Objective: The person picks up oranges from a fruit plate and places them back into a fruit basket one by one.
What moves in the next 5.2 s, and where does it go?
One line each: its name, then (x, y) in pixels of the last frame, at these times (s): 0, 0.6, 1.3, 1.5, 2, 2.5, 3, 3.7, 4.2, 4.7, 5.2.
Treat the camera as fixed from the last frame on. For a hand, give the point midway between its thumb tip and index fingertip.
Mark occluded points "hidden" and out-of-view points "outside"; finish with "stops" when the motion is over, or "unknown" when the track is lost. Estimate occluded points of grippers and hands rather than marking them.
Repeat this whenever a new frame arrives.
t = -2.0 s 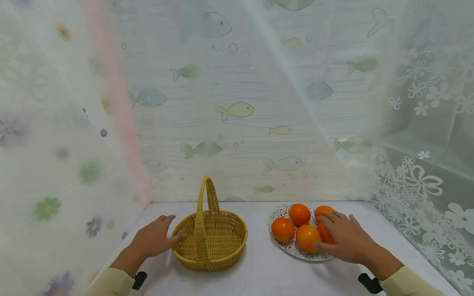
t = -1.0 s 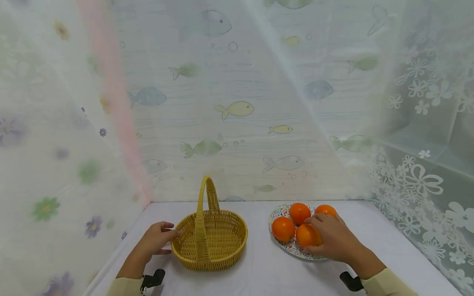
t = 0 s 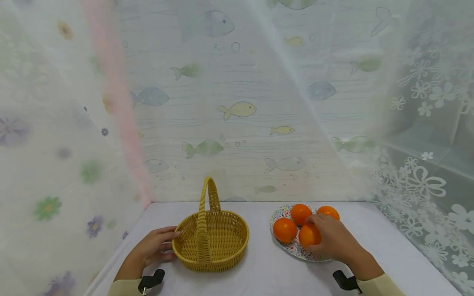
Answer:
orange: (311, 237) (305, 223) (283, 206) (276, 205) (257, 213) (239, 226) (233, 235) (232, 241) stops
right hand: (303, 237) (298, 221) (277, 204) (270, 202) (253, 212) (236, 226) (230, 235) (229, 239) (229, 239) (230, 237) (239, 226)

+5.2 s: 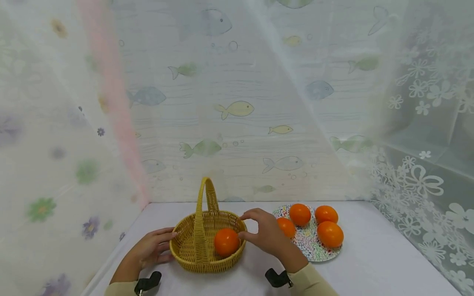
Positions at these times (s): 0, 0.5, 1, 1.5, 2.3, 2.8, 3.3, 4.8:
orange: (284, 229) (284, 229) (284, 229) (282, 230) (282, 230) (282, 229) (282, 228) (270, 210)
right hand: (237, 226) (255, 218) (269, 217) (274, 219) (276, 226) (276, 226) (277, 224) (266, 206)

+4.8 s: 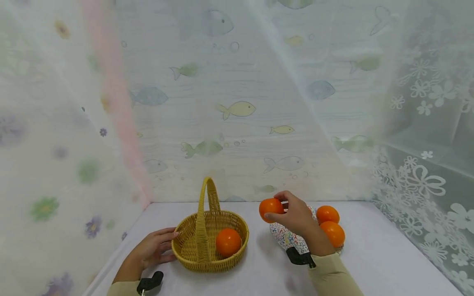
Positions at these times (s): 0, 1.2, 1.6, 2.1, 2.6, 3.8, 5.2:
orange: (271, 210) (246, 214) (240, 217) (233, 222) (227, 224) (218, 239) (221, 245)
right hand: (267, 206) (245, 212) (238, 215) (229, 218) (222, 223) (214, 241) (218, 245)

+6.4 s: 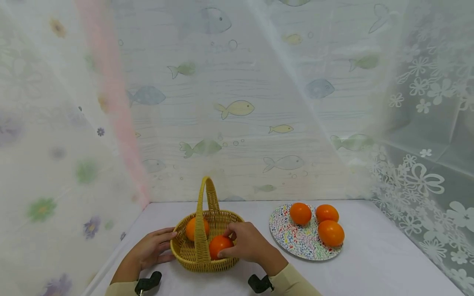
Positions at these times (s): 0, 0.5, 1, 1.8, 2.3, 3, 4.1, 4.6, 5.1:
right hand: (219, 246) (219, 246) (222, 242) (237, 223) (256, 213) (280, 203) (291, 208) (293, 210) (293, 212)

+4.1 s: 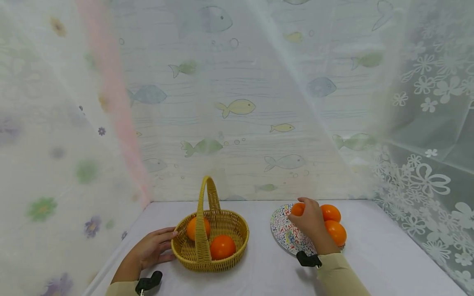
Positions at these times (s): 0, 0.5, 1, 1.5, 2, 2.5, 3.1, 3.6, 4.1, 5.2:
orange: (301, 213) (300, 212) (298, 212) (298, 213) (298, 211) (297, 206) (294, 201) (288, 199) (284, 198) (268, 203)
right hand: (292, 208) (294, 210) (294, 212) (294, 212) (295, 210) (294, 203) (290, 199) (286, 196) (282, 195) (266, 201)

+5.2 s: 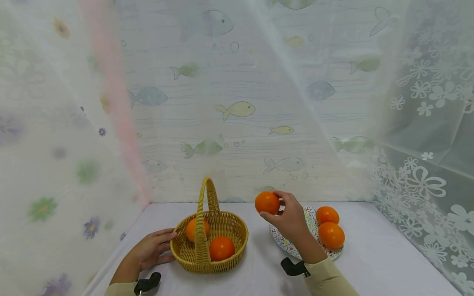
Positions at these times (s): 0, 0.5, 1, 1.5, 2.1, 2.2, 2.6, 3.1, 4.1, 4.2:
orange: (267, 204) (260, 208) (252, 215) (245, 222) (237, 228) (237, 228) (235, 230) (234, 235) stops
right hand: (265, 202) (258, 207) (250, 213) (242, 220) (234, 227) (234, 227) (233, 229) (231, 233) stops

